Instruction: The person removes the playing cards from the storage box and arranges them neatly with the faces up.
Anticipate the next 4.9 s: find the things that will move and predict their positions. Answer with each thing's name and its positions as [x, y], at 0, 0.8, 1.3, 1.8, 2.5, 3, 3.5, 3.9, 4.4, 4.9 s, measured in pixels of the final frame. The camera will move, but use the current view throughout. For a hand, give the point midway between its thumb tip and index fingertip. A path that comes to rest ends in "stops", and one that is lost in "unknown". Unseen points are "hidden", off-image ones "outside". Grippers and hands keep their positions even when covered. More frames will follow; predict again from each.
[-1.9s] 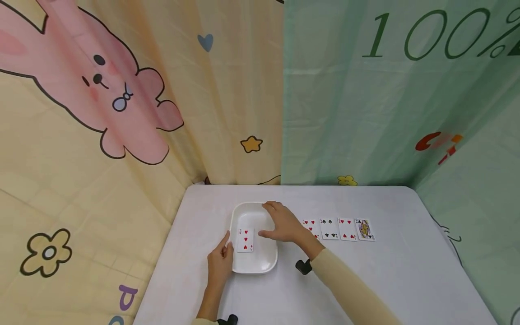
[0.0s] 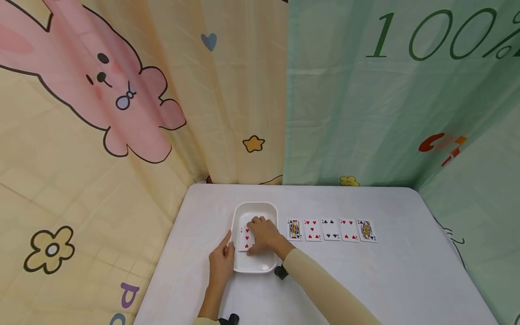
three of hearts card: [246, 239] [257, 232] [287, 227] [300, 250] [295, 255] [291, 256] stops
right hand: [245, 240] [256, 234] [286, 231] [300, 253] [296, 258] [290, 239] [257, 228] [243, 230] [240, 239] [244, 243]

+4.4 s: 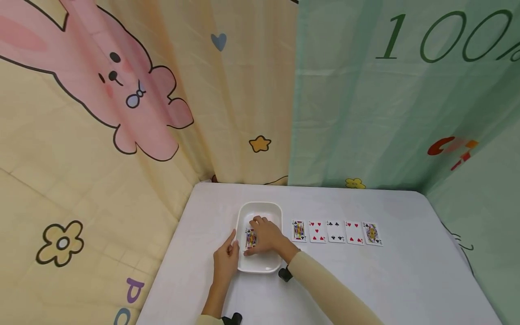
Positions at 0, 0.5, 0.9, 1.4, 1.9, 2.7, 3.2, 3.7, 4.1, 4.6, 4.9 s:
king of spades card: [251, 239] [252, 240] [251, 240] [255, 235] [290, 229] [320, 258] stops
right hand: [245, 239] [248, 243] [248, 241] [253, 237] [290, 233] [321, 261] [322, 261] [322, 260] [322, 257] [308, 242] [286, 231]

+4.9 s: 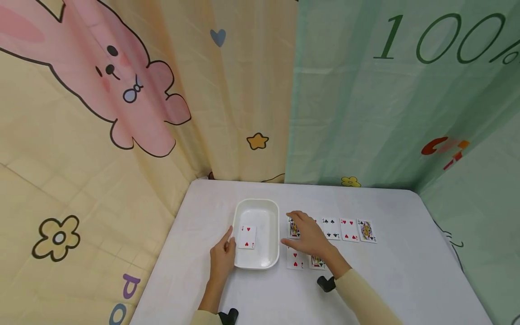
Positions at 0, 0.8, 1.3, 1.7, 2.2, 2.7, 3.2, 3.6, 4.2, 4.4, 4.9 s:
two of hearts card: [248, 237] [248, 237] [248, 236] [248, 237] [248, 237] [255, 233] [278, 229] [308, 237] [339, 256] stops
right hand: [282, 228] [249, 232] [245, 240] [245, 239] [245, 239] [253, 234] [276, 231] [306, 240] [338, 259] stops

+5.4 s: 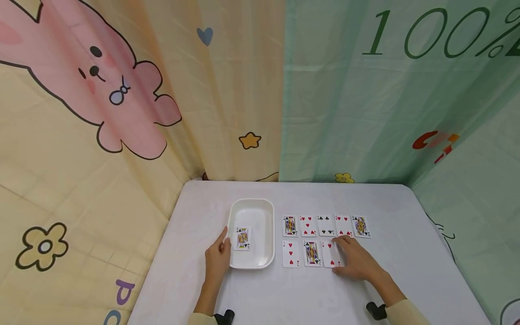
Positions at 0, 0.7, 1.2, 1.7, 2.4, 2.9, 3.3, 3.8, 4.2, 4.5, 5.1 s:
queen of spades card: [242, 238] [242, 238] [242, 238] [242, 238] [242, 238] [242, 240] [241, 238] [247, 235] [267, 230] [294, 229] [340, 245]
right hand: [332, 256] [323, 234] [288, 221] [263, 219] [241, 237] [243, 242] [242, 239] [248, 236] [268, 231] [296, 230] [343, 245]

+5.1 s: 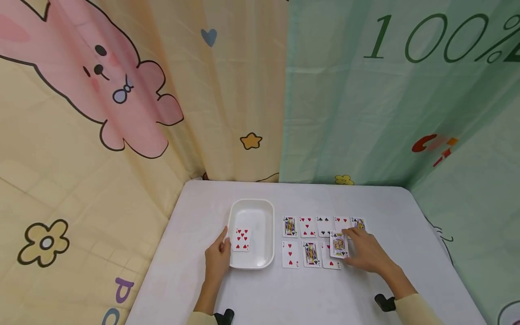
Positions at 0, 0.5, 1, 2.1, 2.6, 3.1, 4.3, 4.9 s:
queen of spades card: [340, 246] [349, 253] stops
right hand: [342, 246] [351, 254] [353, 258] [319, 228] [280, 220] [245, 233] [240, 243] [242, 240]

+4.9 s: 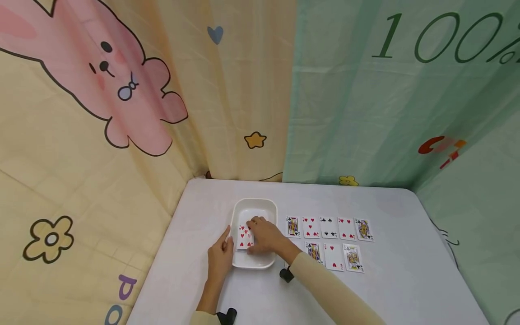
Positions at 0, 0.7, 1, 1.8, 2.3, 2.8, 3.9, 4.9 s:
seven of hearts card: [245, 237] [262, 231] [284, 227] [360, 246] [379, 261] stops
right hand: [245, 239] [262, 233] [284, 228] [362, 248] [380, 265] [378, 262] [349, 232] [255, 228]

